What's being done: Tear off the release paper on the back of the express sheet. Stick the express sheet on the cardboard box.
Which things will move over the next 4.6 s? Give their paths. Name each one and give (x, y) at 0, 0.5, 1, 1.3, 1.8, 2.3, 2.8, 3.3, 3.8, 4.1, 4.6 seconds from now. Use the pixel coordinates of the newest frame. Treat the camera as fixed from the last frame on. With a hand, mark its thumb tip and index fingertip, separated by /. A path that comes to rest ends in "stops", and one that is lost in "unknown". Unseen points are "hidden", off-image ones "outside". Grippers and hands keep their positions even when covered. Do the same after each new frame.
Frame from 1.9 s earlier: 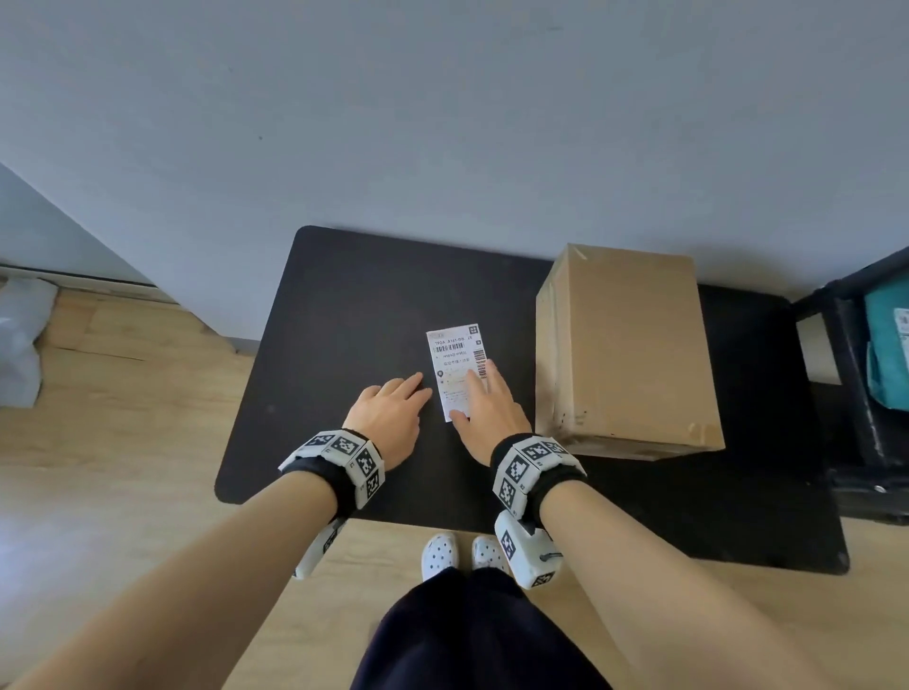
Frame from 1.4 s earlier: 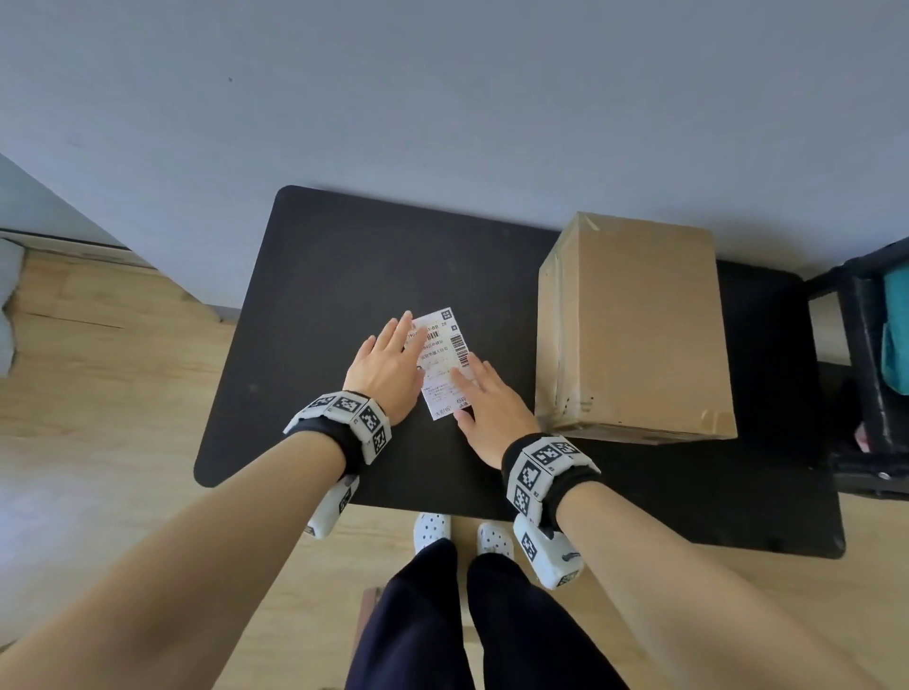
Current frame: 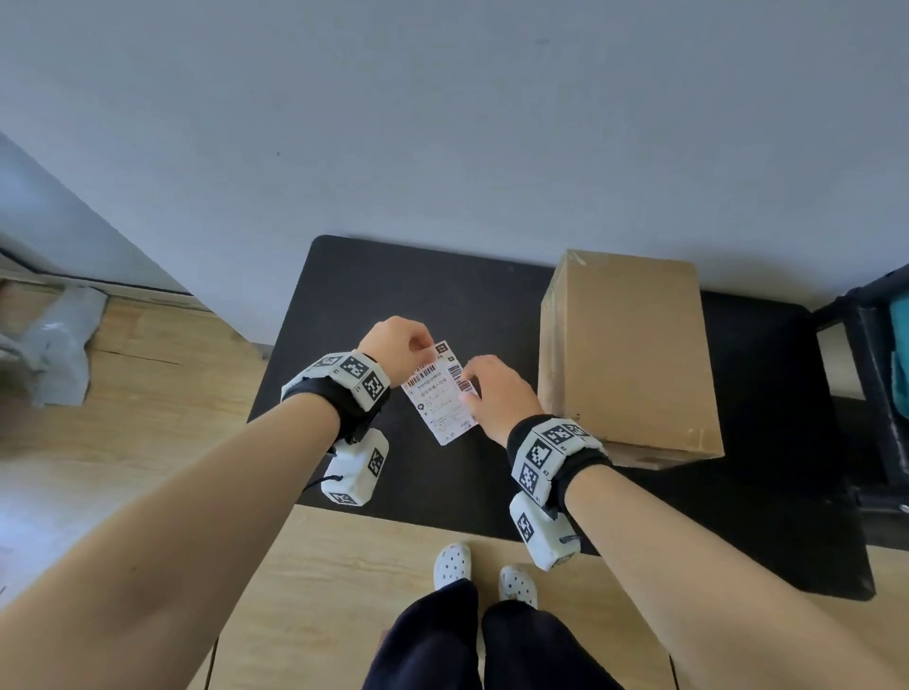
white printed shipping label: (440, 394) (466, 366) (465, 335) (464, 334) (431, 367) (455, 365) (502, 330) (553, 318) (547, 315) (527, 304) (525, 341)
white release paper: hidden hidden hidden hidden hidden hidden (455, 339) (435, 390) (452, 389) (476, 386) (476, 386)
left hand: (433, 349)/(432, 353) (439, 328)/(435, 335) (424, 324)/(427, 340) (428, 313)/(433, 324) (455, 298)/(453, 318) (451, 302)/(455, 318) (403, 328)/(414, 342) (397, 350)/(406, 372) (436, 348)/(433, 335) (542, 341)/(508, 343) (506, 320)/(503, 322)
right hand: (466, 390)/(463, 377) (468, 313)/(462, 314) (463, 297)/(467, 283) (455, 315)/(475, 268) (450, 317)/(444, 307) (476, 300)/(468, 303) (540, 289)/(531, 292) (595, 294)/(581, 295) (586, 296)/(573, 297) (561, 287)/(549, 289) (563, 282)/(547, 286)

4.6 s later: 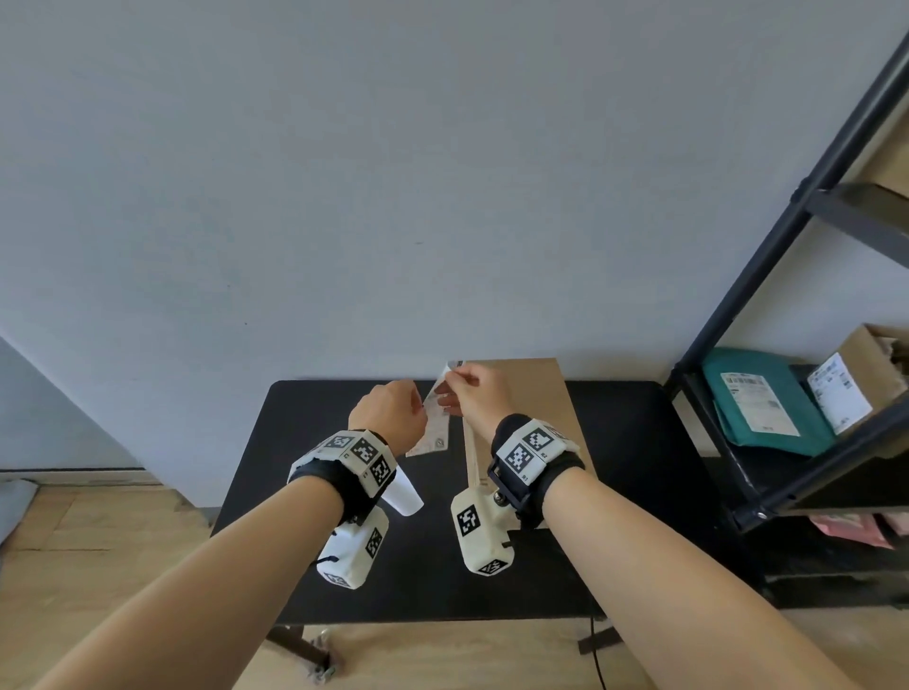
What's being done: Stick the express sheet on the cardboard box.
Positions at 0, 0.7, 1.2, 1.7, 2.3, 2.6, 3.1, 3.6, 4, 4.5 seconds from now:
white printed shipping label: (433, 418) (504, 398) (519, 421) stops
left hand: (416, 404)/(416, 408) (483, 404)/(480, 397) (504, 427)/(495, 412) (505, 428)/(496, 411) (507, 433)/(498, 418) (518, 466)/(506, 429) (512, 477)/(498, 412) (510, 478)/(501, 404) (511, 477)/(493, 398) (510, 478)/(487, 402)
right hand: (449, 372)/(440, 377) (530, 410)/(533, 407) (544, 429)/(555, 421) (546, 429)/(556, 422) (550, 426)/(556, 421) (518, 460)/(507, 436) (561, 470)/(556, 436) (543, 426)/(540, 399) (532, 402)/(524, 382) (513, 423)/(498, 400)

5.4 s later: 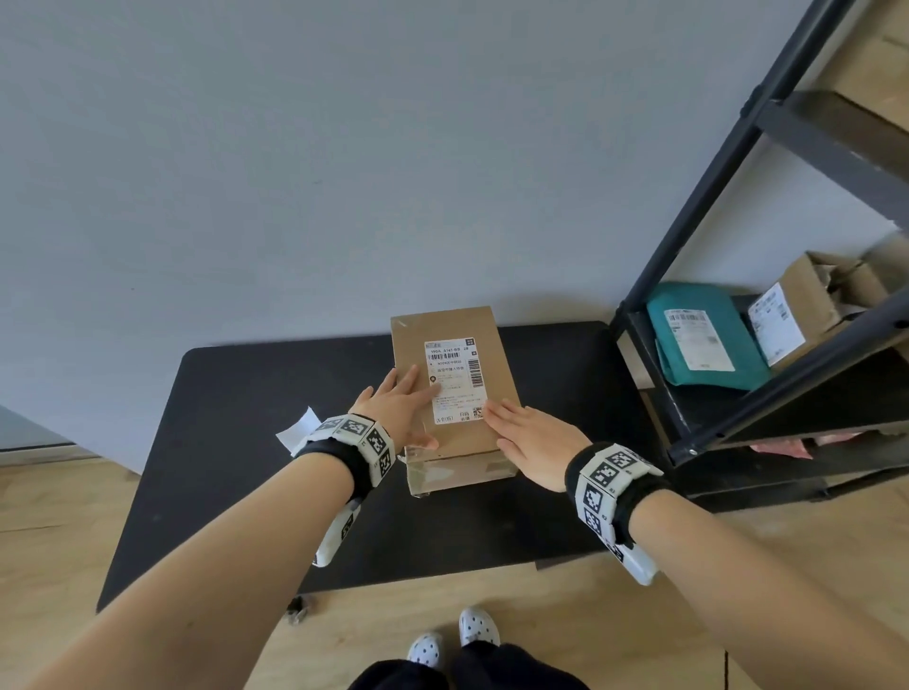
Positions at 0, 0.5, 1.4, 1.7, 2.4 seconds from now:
left hand: (438, 444)/(438, 379) (440, 441)/(436, 380) (439, 445)/(448, 379) (433, 460)/(444, 404) (414, 406)/(403, 377)
right hand: (497, 438)/(484, 405) (464, 408)/(457, 374) (476, 406)/(467, 367) (493, 442)/(477, 403) (504, 407)/(500, 391)

